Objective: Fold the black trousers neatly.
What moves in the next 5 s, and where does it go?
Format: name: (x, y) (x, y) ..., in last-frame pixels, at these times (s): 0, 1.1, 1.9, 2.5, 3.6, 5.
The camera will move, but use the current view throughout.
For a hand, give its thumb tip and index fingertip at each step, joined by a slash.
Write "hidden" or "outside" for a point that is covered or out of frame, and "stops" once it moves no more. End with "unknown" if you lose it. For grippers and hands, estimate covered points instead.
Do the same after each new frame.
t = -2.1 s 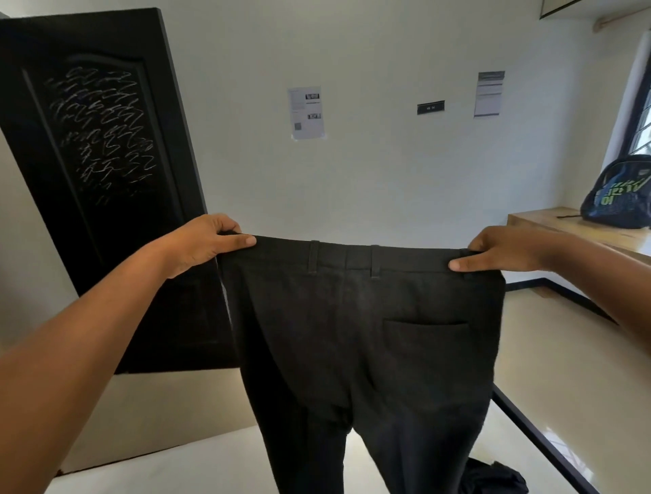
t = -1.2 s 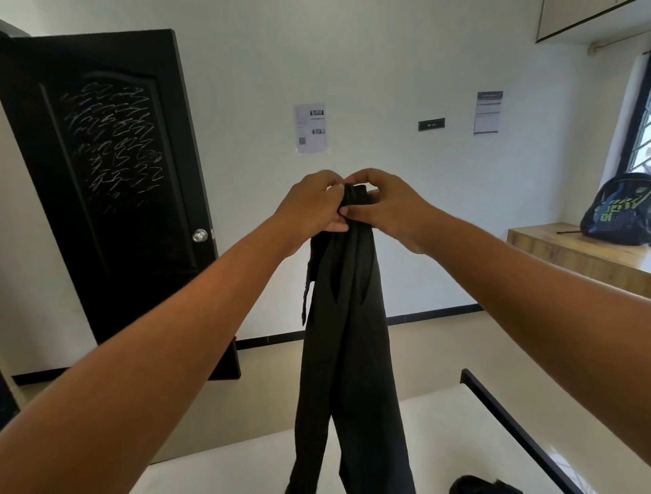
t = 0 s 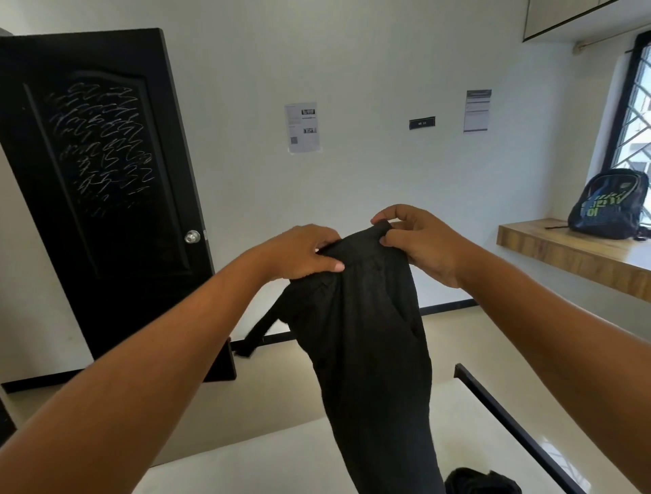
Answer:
black trousers: (371, 356) (328, 450) (332, 472) outside outside outside
left hand: (345, 265)/(341, 258) (270, 416)/(275, 437) (286, 419)/(290, 411) (307, 449)/(303, 438) (301, 441)/(303, 434) outside
right hand: (381, 239)/(370, 223) (347, 374)/(340, 367) (375, 390)/(361, 387) (386, 391)/(370, 400) (388, 437)/(390, 443) outside

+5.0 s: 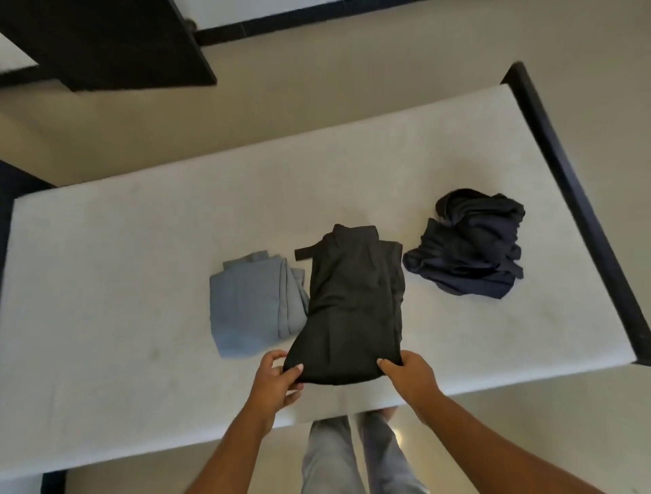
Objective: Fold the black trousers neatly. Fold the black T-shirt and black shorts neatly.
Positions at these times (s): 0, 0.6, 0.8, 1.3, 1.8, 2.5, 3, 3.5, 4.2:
black trousers: (351, 311) (345, 258) (346, 260) (350, 268) (336, 273) (246, 299) (261, 302) stops
black T-shirt: (453, 265) (453, 265) (453, 265) (453, 265) (453, 265) (453, 265) (453, 265) (453, 265) (388, 325)
left hand: (302, 368)/(292, 360) (314, 233)/(310, 223) (344, 268)/(341, 247) (336, 267)/(311, 261) (326, 273)/(323, 274) (225, 308)/(206, 306) (288, 311)/(273, 287) (415, 298)/(408, 270) (384, 311)/(402, 326)
right hand: (379, 359)/(387, 368) (381, 225)/(394, 219) (354, 265)/(363, 247) (367, 271)/(400, 270) (354, 273)/(365, 277) (277, 293)/(295, 275) (302, 314)/(303, 289) (445, 291)/(466, 257) (386, 360)/(392, 373)

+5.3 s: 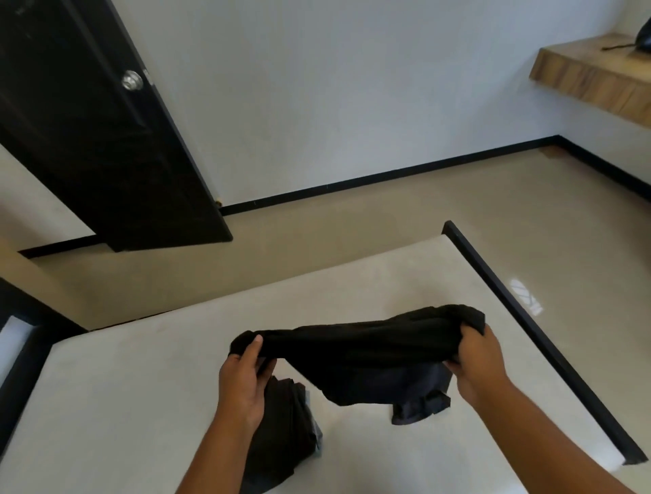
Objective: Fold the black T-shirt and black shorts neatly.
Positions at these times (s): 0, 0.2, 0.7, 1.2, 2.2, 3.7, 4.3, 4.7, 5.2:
black T-shirt: (361, 356) (354, 343) (329, 320) (332, 305) (374, 311) (357, 287) (352, 298) (369, 322) (403, 309)
left hand: (260, 341)/(264, 340) (234, 317)/(245, 315) (207, 237)/(225, 241) (307, 226)/(319, 218) (378, 268)/(364, 251) (356, 198)/(356, 198) (363, 213)/(373, 225) (365, 290)/(362, 276) (304, 276)/(295, 265)
right hand: (457, 321)/(455, 316) (451, 304)/(449, 316) (437, 298)/(450, 317) (360, 289)/(362, 293) (349, 193)/(346, 201) (368, 249)/(355, 261) (363, 237)/(368, 205) (352, 231)/(357, 230) (426, 185)/(415, 192)

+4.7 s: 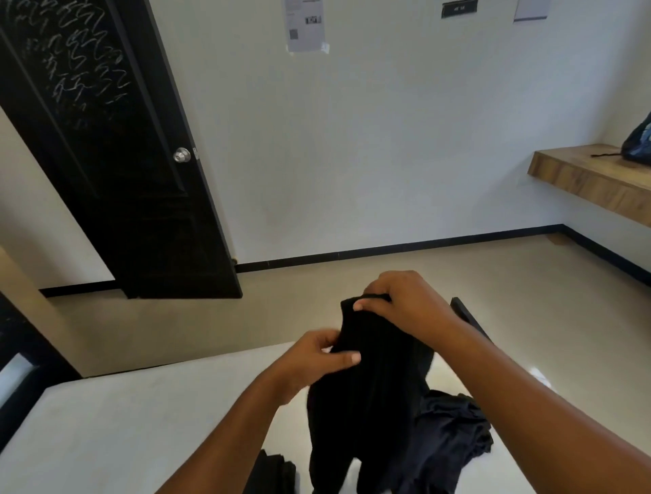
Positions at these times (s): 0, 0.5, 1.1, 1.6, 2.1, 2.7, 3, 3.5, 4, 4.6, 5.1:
black T-shirt: (366, 392) (399, 382) (405, 366) (430, 376) (424, 384) (393, 419) (401, 409) (386, 401) (381, 399) (364, 364) (359, 382)
left hand: (362, 356)/(362, 343) (307, 339)/(300, 327) (335, 366)/(329, 356) (336, 337)/(344, 347) (353, 353)/(348, 361) (384, 339)/(397, 347) (383, 359)/(384, 344) (366, 397)/(345, 348) (349, 369)/(351, 375) (342, 301)/(331, 330) (357, 274)/(362, 299)
right hand: (354, 300)/(359, 299) (420, 265)/(411, 271) (447, 282)/(438, 288) (458, 290)/(449, 301) (453, 322)/(452, 327) (377, 324)/(380, 347) (385, 320)/(376, 326) (392, 322)/(371, 329) (416, 311)/(395, 314) (380, 301)/(393, 321) (344, 313)/(337, 296)

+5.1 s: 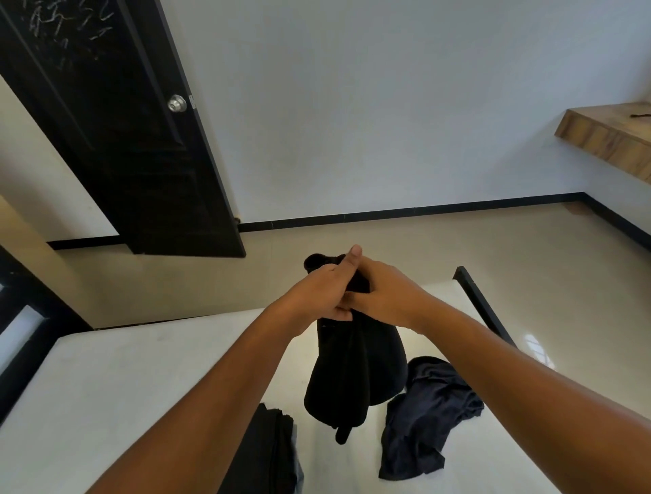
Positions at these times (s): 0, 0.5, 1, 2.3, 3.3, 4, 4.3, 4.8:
black T-shirt: (354, 362) (366, 355) (344, 358) (306, 334) (325, 319) (331, 344) (342, 421) (343, 430)
left hand: (358, 249)/(362, 275) (361, 288)/(345, 246) (356, 259)/(355, 253) (291, 233)/(289, 233) (268, 257)/(270, 249) (303, 425)/(307, 412) outside outside
right hand: (341, 289)/(335, 270) (364, 276)/(339, 256) (361, 321)/(369, 295) (358, 307)/(365, 300) (384, 270)/(384, 272) (414, 384)/(398, 370) outside/(416, 483) outside/(418, 493)

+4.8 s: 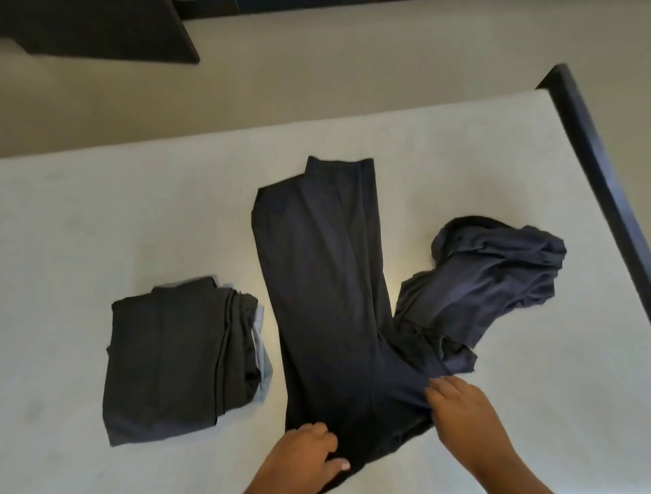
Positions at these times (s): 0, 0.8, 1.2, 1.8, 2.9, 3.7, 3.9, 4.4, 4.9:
black T-shirt: (331, 316) (325, 282) (318, 271) (321, 261) (330, 268) (320, 274) (328, 257) (361, 285) (346, 284)
left hand: (343, 447)/(331, 433) (301, 251)/(277, 224) (283, 229)/(256, 205) (311, 200)/(305, 170) (364, 169)/(374, 150) (369, 266)/(360, 252) (388, 233)/(371, 215) (363, 166)/(360, 173) (379, 365)/(367, 332)
right hand: (441, 422)/(434, 403) (345, 249)/(358, 229) (340, 212)/(363, 202) (340, 196)/(346, 182) (342, 215)/(333, 218) (360, 310)/(368, 314) (360, 332)/(377, 338) (402, 314)/(408, 330) (422, 394)/(465, 385)

